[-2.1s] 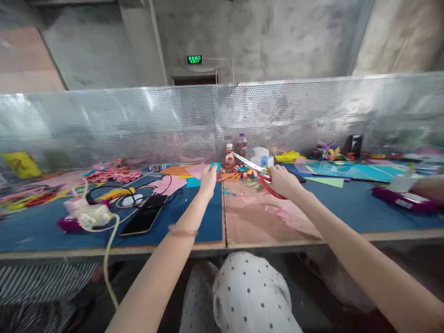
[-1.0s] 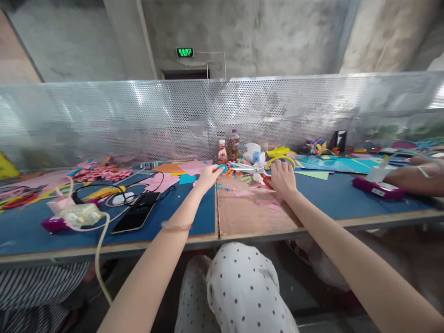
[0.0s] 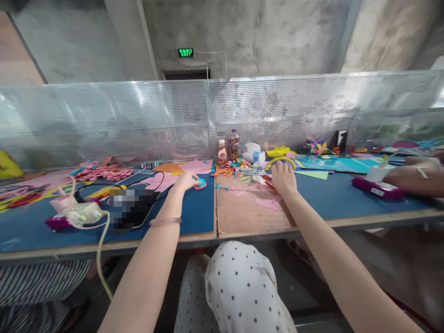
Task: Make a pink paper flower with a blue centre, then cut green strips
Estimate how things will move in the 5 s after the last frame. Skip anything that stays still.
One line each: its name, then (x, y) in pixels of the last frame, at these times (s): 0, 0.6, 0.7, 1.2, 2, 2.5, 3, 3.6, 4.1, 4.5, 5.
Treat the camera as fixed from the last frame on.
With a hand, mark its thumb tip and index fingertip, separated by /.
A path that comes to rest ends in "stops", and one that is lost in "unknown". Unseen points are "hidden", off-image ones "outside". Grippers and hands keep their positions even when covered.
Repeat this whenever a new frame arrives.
small blue paper circle: (196, 178) (200, 183) (200, 183) (199, 182) (201, 170) (200, 173) (203, 173) (210, 175) (210, 175) (209, 175) (205, 173)
pink paper flower ring: (200, 185) (200, 185) (200, 185) (200, 185) (200, 185) (199, 181) (203, 177) (212, 188) (213, 190) (212, 189) (210, 187)

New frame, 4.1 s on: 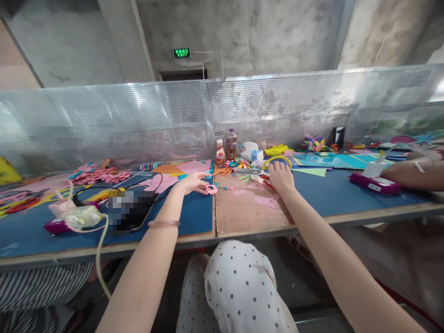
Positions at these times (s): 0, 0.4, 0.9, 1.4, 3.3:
large scissors with red and yellow handles: (264, 171) (264, 171) (264, 171) (264, 171) (238, 176)
small blue paper circle: (208, 175) (207, 175) (203, 173) (199, 170) (214, 161)
left hand: (210, 185)/(213, 175) (210, 186)/(212, 175) (209, 185)/(208, 174) (205, 178)/(205, 173) (215, 159)/(218, 167)
right hand: (270, 171)/(271, 167) (271, 171)/(271, 167) (272, 171)/(272, 168) (270, 171)/(271, 166) (231, 173)/(238, 192)

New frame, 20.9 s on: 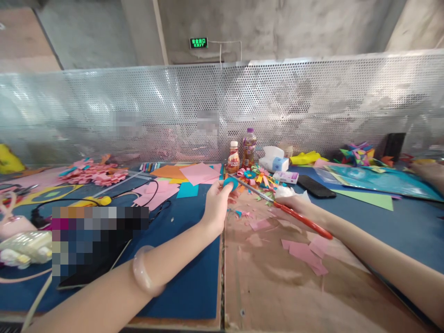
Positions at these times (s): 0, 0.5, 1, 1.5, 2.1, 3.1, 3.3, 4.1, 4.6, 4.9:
large scissors with red and yellow handles: (275, 204) (276, 204) (273, 203) (277, 197) (275, 204) (284, 198) (281, 197) (281, 203) stops
small blue paper circle: (230, 184) (230, 184) (228, 183) (237, 188) (240, 198) (227, 194) (227, 192) (235, 195) stops
left hand: (234, 183)/(233, 186) (233, 183)/(231, 188) (232, 182)/(230, 186) (242, 189)/(239, 192) (245, 200)/(241, 202) (235, 200)/(227, 195) (233, 196)/(227, 195) (239, 191)/(237, 200) stops
right hand: (270, 210)/(284, 215) (271, 211)/(284, 216) (271, 209)/(282, 215) (279, 204)/(286, 208) (276, 208)/(280, 206) (285, 198)/(287, 190) (283, 202)/(283, 200) (285, 216)/(283, 217) stops

